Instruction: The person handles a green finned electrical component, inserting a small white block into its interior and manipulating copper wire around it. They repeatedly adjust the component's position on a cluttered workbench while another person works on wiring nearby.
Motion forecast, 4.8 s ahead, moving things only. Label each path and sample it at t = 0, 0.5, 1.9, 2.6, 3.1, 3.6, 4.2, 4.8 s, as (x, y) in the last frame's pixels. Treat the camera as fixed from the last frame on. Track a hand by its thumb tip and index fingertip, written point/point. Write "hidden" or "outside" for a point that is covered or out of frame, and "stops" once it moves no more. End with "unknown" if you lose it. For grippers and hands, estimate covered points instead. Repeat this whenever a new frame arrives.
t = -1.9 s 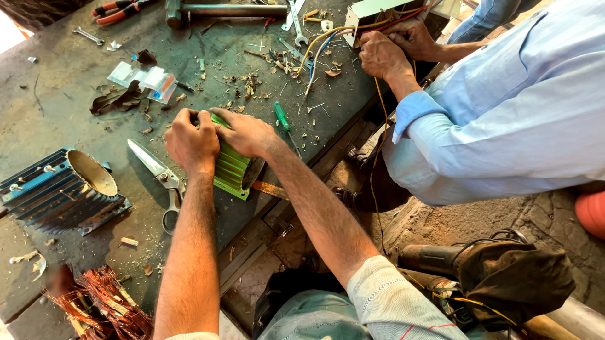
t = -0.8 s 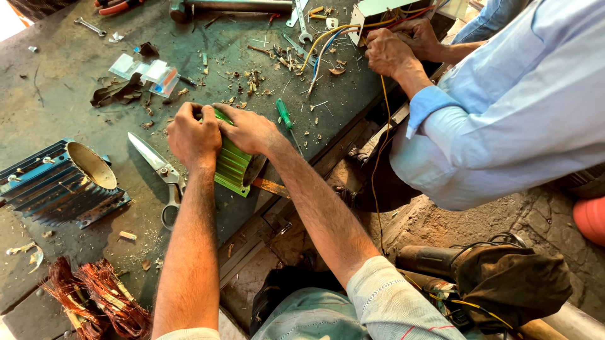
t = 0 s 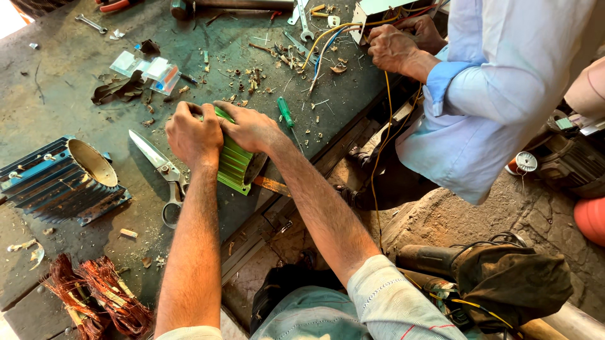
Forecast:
green finned motor housing: (234, 160) (235, 160) (223, 150) (224, 149) (224, 146) (223, 147) (224, 148) (221, 138)
left hand: (204, 104)/(200, 113) (203, 105)/(199, 109) (197, 111)/(192, 107) (196, 115)/(191, 109) (196, 110)/(193, 105) (195, 113)/(193, 106) (195, 110)/(191, 102) (206, 90)/(200, 92)
right hand: (215, 119)/(218, 101) (215, 119)/(218, 102) (207, 114)/(211, 95) (205, 113)/(208, 94) (205, 111)/(209, 91) (205, 113)/(209, 93) (203, 112)/(205, 93) (197, 102)/(200, 80)

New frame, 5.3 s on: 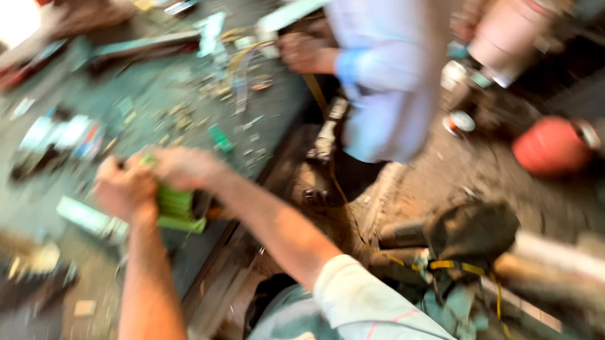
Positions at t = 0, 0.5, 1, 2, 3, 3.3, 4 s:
green finned motor housing: (174, 201) (191, 205) (187, 208) (183, 209) (182, 211) (180, 206) (172, 217)
left hand: (129, 160)/(127, 172) (143, 159)/(138, 169) (140, 164)/(141, 175) (132, 172)/(130, 171) (161, 186)/(117, 156) (157, 194)/(121, 163) (151, 193)/(121, 163)
right hand: (152, 170)/(151, 158) (163, 166)/(164, 147) (160, 172)/(154, 156) (150, 182)/(146, 159) (167, 182)/(148, 175) (155, 173)/(146, 153) (148, 181)/(138, 166)

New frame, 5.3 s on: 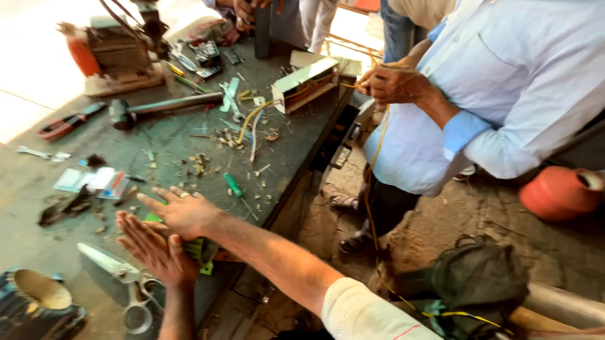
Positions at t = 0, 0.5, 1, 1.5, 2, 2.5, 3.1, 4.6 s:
green finned motor housing: (185, 247) (186, 243) (188, 241) (184, 242) (185, 242) (185, 240) (182, 235) (178, 228)
left hand: (172, 236)/(128, 217) (179, 236)/(137, 216) (185, 238)/(140, 217) (182, 245)/(139, 225) (181, 247)/(141, 226) (180, 244)/(145, 223) (175, 239)/(148, 219) (173, 230)/(152, 215)
right hand: (145, 235)/(141, 195) (146, 223)/(145, 195) (149, 217)/(145, 193) (158, 205)/(151, 197) (161, 199)/(153, 199) (162, 199)/(155, 202) (160, 198)/(154, 201) (161, 192)/(157, 198)

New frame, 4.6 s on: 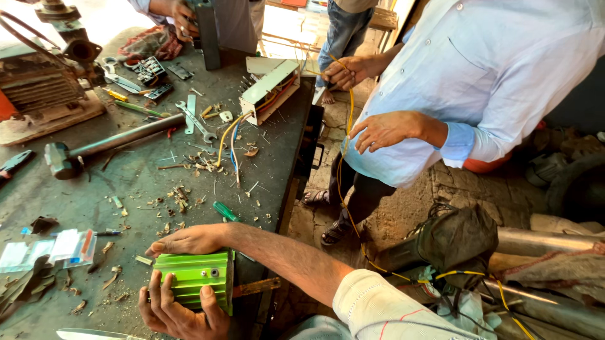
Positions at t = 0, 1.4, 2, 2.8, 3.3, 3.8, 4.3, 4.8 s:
green finned motor housing: (195, 280) (200, 286) (201, 286) (199, 287) (202, 286) (202, 281) (206, 287) (202, 287)
left hand: (200, 286)/(169, 277) (204, 295)/(169, 284) (204, 295)/(171, 284) (203, 297)/(169, 287) (207, 297)/(167, 290) (207, 295)/(163, 288) (205, 282)/(174, 266) (214, 293)/(184, 275)
right hand: (160, 246)/(151, 253) (166, 253)/(159, 259) (168, 252)/(161, 260) (167, 255)/(158, 263) (172, 253)/(162, 262) (170, 252)/(161, 260) (183, 258)/(172, 263) (176, 253)/(168, 262)

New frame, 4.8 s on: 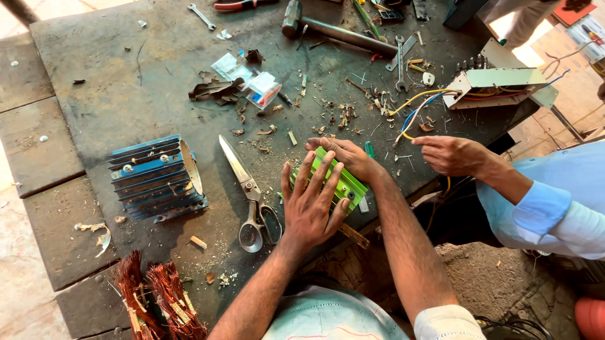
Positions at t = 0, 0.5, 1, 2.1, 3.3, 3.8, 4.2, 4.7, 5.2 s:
green finned motor housing: (329, 183) (329, 185) (324, 196) (327, 196) (324, 193) (324, 195) (328, 194) (322, 190) (323, 189)
left hand: (346, 198)/(338, 164) (346, 198)/(339, 164) (366, 187)/(346, 132) (353, 178)/(340, 144) (345, 175)/(329, 139) (346, 172)/(334, 139) (343, 172)/(336, 141) (344, 172)/(340, 141) (348, 173)/(343, 146)
right hand: (328, 142)/(310, 142) (326, 142)/(309, 145) (322, 168)/(309, 151) (339, 147)/(331, 143) (331, 152)/(320, 145) (329, 151)/(323, 142) (326, 148)/(315, 148) (317, 146)/(305, 144) (314, 146)/(302, 142)

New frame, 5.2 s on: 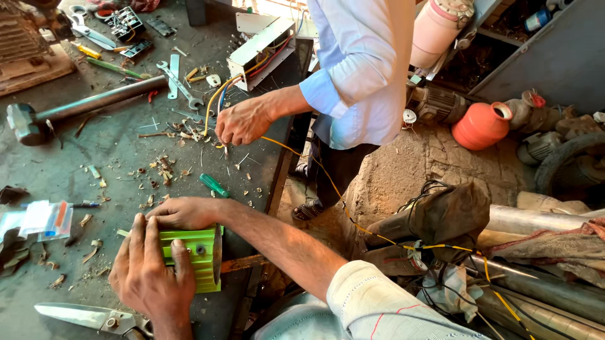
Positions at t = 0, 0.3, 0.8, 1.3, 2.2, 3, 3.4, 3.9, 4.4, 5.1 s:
green finned motor housing: (187, 258) (189, 263) (185, 261) (185, 259) (144, 280) (147, 269) (148, 254) (161, 245) (159, 251) (157, 259)
flat orange metal blade: (240, 263) (240, 263) (240, 263) (240, 263) (240, 263) (236, 270) (296, 234) (268, 198) (152, 200) (152, 200)
left hand: (176, 239)/(150, 222) (176, 242)/(146, 222) (172, 242)/(131, 223) (170, 252)/(142, 233) (139, 285)/(116, 264) (191, 264)/(179, 244) (165, 246)/(150, 228) (177, 236)/(159, 224) (200, 241)/(187, 230) (197, 252)/(184, 236)
right hand: (151, 225)/(142, 229) (151, 227)/(143, 231) (149, 226)/(147, 232) (156, 224)/(143, 225) (166, 192)/(162, 193) (258, 263)/(267, 273) (332, 210)/(338, 217) (311, 188)/(315, 199) (135, 172)/(146, 170) (122, 173)/(122, 161)

